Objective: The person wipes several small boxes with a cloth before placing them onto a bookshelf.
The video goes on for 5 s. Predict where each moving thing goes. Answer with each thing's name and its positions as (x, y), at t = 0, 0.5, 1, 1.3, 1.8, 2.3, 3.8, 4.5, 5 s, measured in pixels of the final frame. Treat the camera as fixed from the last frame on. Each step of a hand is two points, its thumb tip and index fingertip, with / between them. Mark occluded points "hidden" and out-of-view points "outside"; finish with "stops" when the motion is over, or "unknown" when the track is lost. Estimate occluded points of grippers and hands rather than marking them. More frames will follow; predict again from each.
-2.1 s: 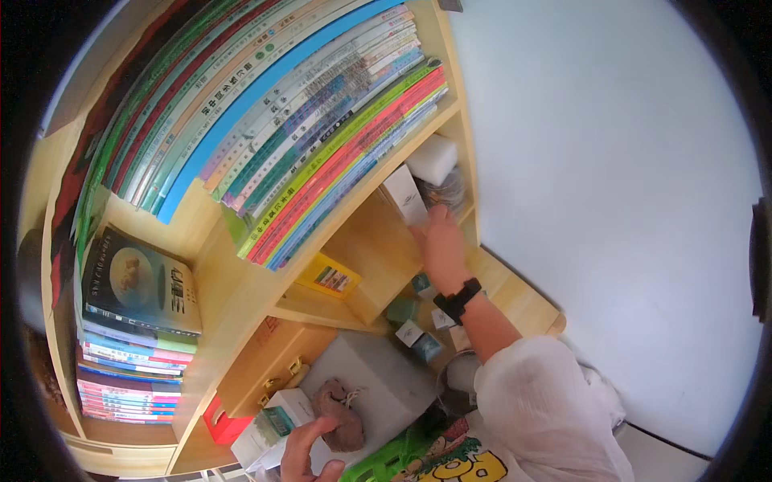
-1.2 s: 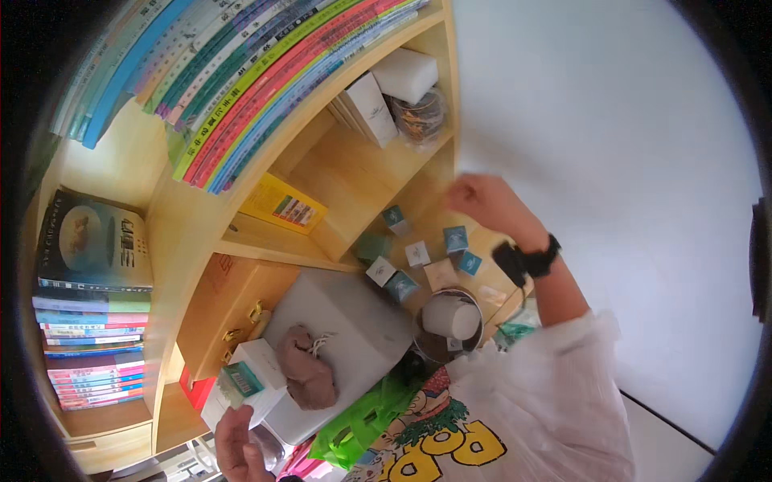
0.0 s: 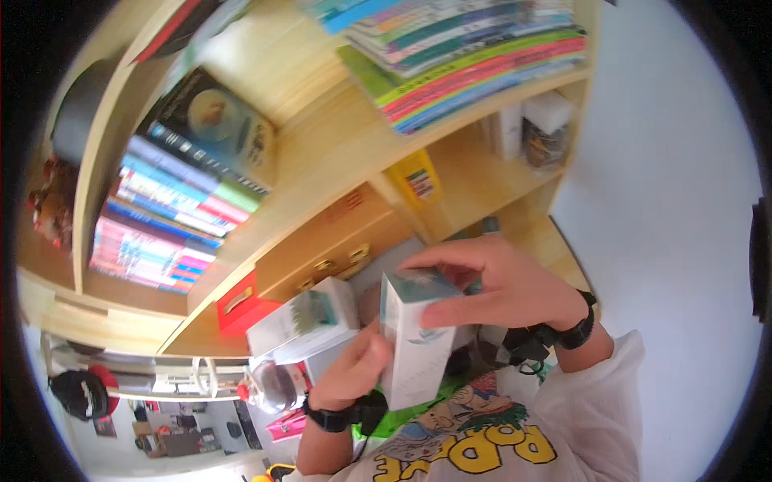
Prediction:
pinkish-brown cloth: (386, 322) (387, 323) (335, 354) (301, 386) (340, 389) (261, 382) (368, 367) (296, 377) (388, 392)
tall white and teal box with crown logo: (417, 337) (317, 340) (329, 343) (293, 318) (297, 327) (265, 337) (291, 344) (258, 342) (266, 349)
left hand: (371, 336)/(416, 311) (264, 327)/(318, 296) (284, 325)/(345, 305) (248, 325)/(314, 288) (260, 358)/(306, 293) (337, 396)/(312, 325) (234, 356)/(272, 296) (250, 384)/(287, 321) (205, 356)/(252, 295)
right hand: (430, 316)/(415, 268) (384, 349)/(371, 321) (348, 360)/(328, 311) (321, 415)/(280, 380) (341, 397)/(334, 304) (296, 428)/(244, 357) (370, 382)/(339, 326) (315, 439)/(258, 382) (372, 416)/(361, 348)

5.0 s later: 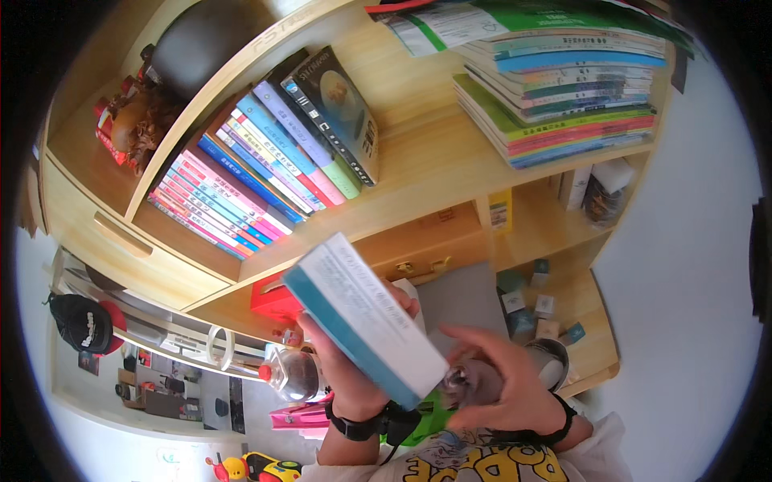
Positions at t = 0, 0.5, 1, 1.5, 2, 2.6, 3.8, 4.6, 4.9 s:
pinkish-brown cloth: (473, 381) (512, 366) (550, 349) (533, 355) (592, 223) (524, 307) (444, 332) (384, 297) (337, 242)
tall white and teal box with crown logo: (364, 321) (465, 279) (423, 296) (497, 313) (587, 198) stops
metal pot with white cup inside: (546, 361) (546, 361) (546, 361) (546, 361) (546, 361) (546, 361) (582, 376) (617, 345) (617, 345)
left hand: (290, 314)/(363, 266) (365, 338)/(404, 263) (372, 294)/(432, 265) (487, 367)/(481, 315) (423, 363)/(431, 321) (508, 362)/(488, 296) (427, 300)/(437, 292) (369, 261)/(380, 243) (330, 202)/(335, 191)
right hand: (451, 403)/(451, 339) (492, 351)/(487, 306) (528, 340)/(535, 313) (504, 372)/(527, 317) (578, 227)/(598, 217) (524, 305)/(534, 274) (609, 386)/(612, 377) (639, 352)/(647, 349) (552, 355)/(564, 336)

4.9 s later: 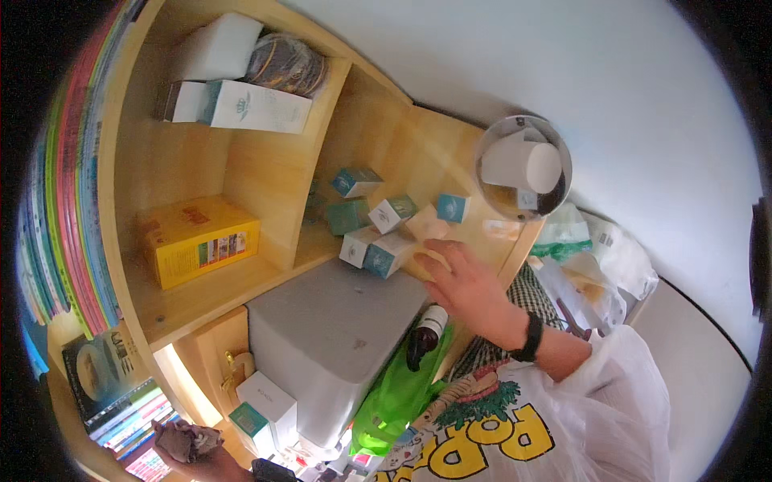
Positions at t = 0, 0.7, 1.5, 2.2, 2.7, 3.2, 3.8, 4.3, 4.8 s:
pinkish-brown cloth: (187, 441) (228, 456) (291, 457) (252, 481) outside outside outside (299, 466) outside
white box with bottle picture on teal side: (392, 213) (369, 216) (257, 412) (238, 444) (278, 450) (270, 472) (329, 451) (285, 453) (270, 453)
left hand: (157, 447)/(153, 421) (192, 473)/(193, 442) (250, 438)/(269, 403) (246, 470)/(238, 431) (241, 460)/(250, 421) (240, 478)/(263, 459) (316, 465)/(314, 429) outside/(273, 422) outside/(249, 424)
right hand: (434, 281)/(423, 254) (382, 237)/(376, 197) (320, 478)/(278, 480) outside outside outside outside outside/(274, 442) outside/(273, 479)

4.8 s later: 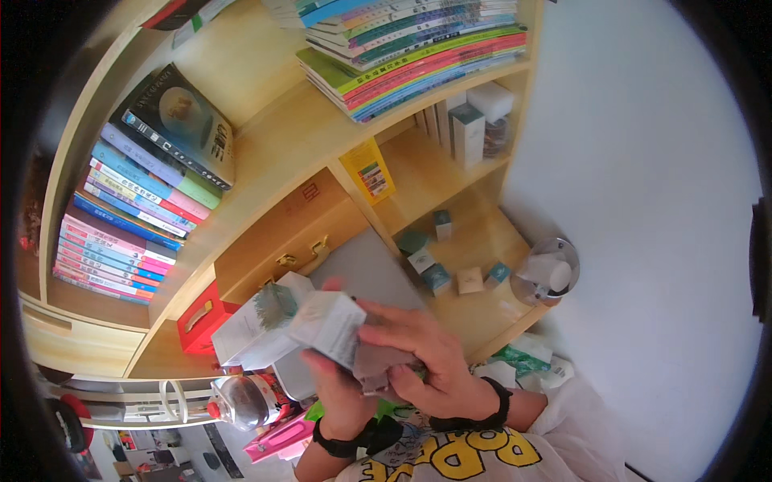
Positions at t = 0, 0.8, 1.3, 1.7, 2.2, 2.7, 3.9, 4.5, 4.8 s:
pinkish-brown cloth: (380, 361) (498, 300) (522, 336) (472, 301) (420, 398) (403, 355) (519, 305) (418, 284) (466, 380)
white box with bottle picture on teal side: (328, 328) (338, 270) stops
small teal box with white side: (497, 275) (495, 274) (483, 306) (422, 333) (320, 338) (312, 355) (324, 316) stops
white and teal box with crown logo: (437, 280) (437, 280) (437, 280) (437, 280) (437, 280) (437, 280) (456, 317) (397, 302) (373, 290)
left hand: (287, 349)/(326, 291) (347, 274)/(301, 251) (417, 336)/(384, 286) (383, 316)/(429, 314) (297, 349)/(321, 307) (247, 379)/(287, 308) (438, 332)/(425, 283) (369, 296)/(416, 271) (311, 288)/(375, 263)
right hand: (396, 365)/(370, 329) (495, 282)/(505, 261) (507, 311)/(510, 275) (457, 319)/(456, 285) (414, 414)/(401, 394) (412, 384)/(405, 376) (489, 258)/(475, 244) (428, 336)/(415, 286) (483, 398)/(467, 374)

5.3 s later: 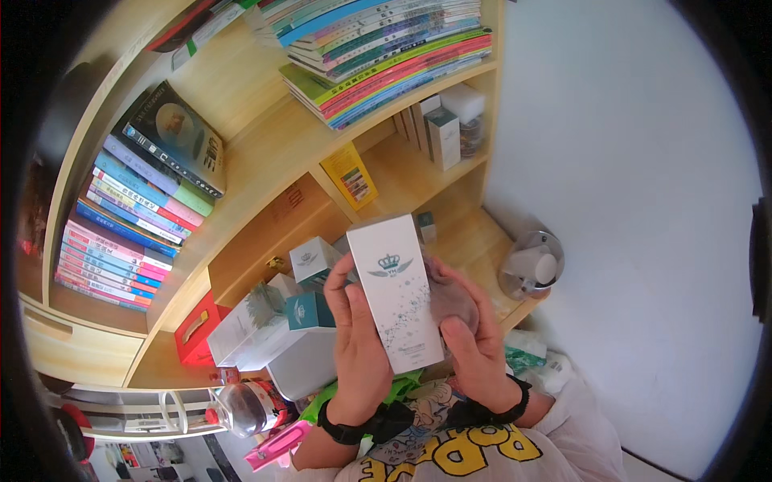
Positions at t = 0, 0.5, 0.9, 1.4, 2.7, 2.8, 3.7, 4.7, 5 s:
pinkish-brown cloth: (449, 304) (382, 306) (432, 343) (371, 296) (473, 291) (460, 284) (464, 321) stops
white and teal box with crown logo: (397, 293) (353, 276) (374, 318) hidden (450, 318) (474, 309) (380, 134) (392, 128) (392, 128)
white box with green plant print: (408, 263) (408, 263) (408, 263) (408, 263) (408, 263) (408, 263) (408, 263) (402, 266) (446, 262)
left hand: (353, 289)/(354, 255) (337, 300)/(354, 263) (309, 321)/(330, 277) (310, 351)/(343, 292) (402, 284)/(425, 276) (426, 269)/(454, 261) (379, 131)/(370, 124) (429, 143)/(433, 142) (485, 250)/(448, 216)
right hand: (445, 325)/(442, 269) (411, 352)/(384, 313) (467, 334)/(439, 298) (401, 366)/(397, 309) (520, 299)/(510, 262) (508, 297)/(497, 260) (458, 320)/(466, 304) (414, 270)/(405, 252) (451, 282)/(453, 246)

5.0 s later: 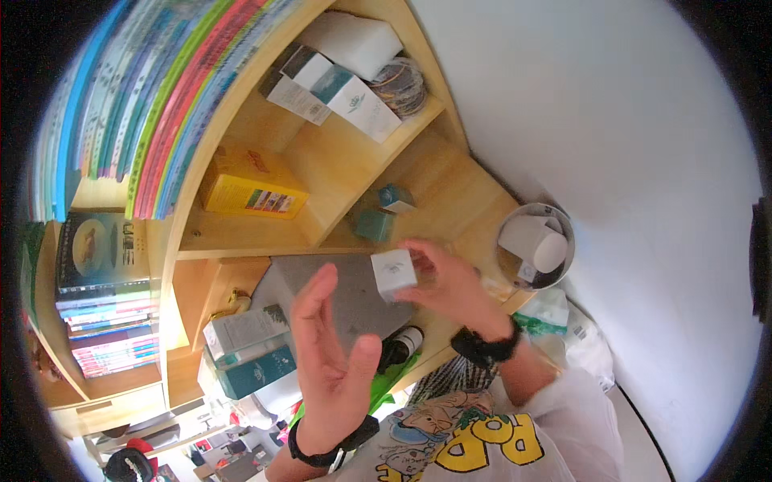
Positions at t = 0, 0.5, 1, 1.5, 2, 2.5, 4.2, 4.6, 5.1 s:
pinkish-brown cloth: (471, 292) (471, 292) (455, 287) (334, 367) (417, 312) (357, 352) (385, 367) (386, 343) (367, 341)
white box with green plant print: (394, 274) (343, 363) (310, 395) (329, 442) (336, 403) (253, 370) hidden hidden hidden
white and green box with pink heart: (373, 224) (373, 224) (373, 224) (373, 224) (373, 224) hidden (340, 274) (368, 285) (354, 282)
left hand: (371, 335)/(326, 275) (293, 330)/(363, 308) (276, 350)/(343, 349) (302, 372)/(360, 366) (310, 366)/(362, 347) (254, 384)/(277, 329) (204, 370)/(242, 318) (226, 391)/(250, 323) (234, 385)/(269, 333)
right hand: (404, 297)/(406, 247) (436, 283)/(449, 255) (450, 301)/(451, 279) (262, 400)/(258, 373) (373, 363)/(378, 345) (341, 423)/(310, 397) (359, 459)/(331, 441) (335, 430)/(327, 396) (336, 443)/(313, 403)

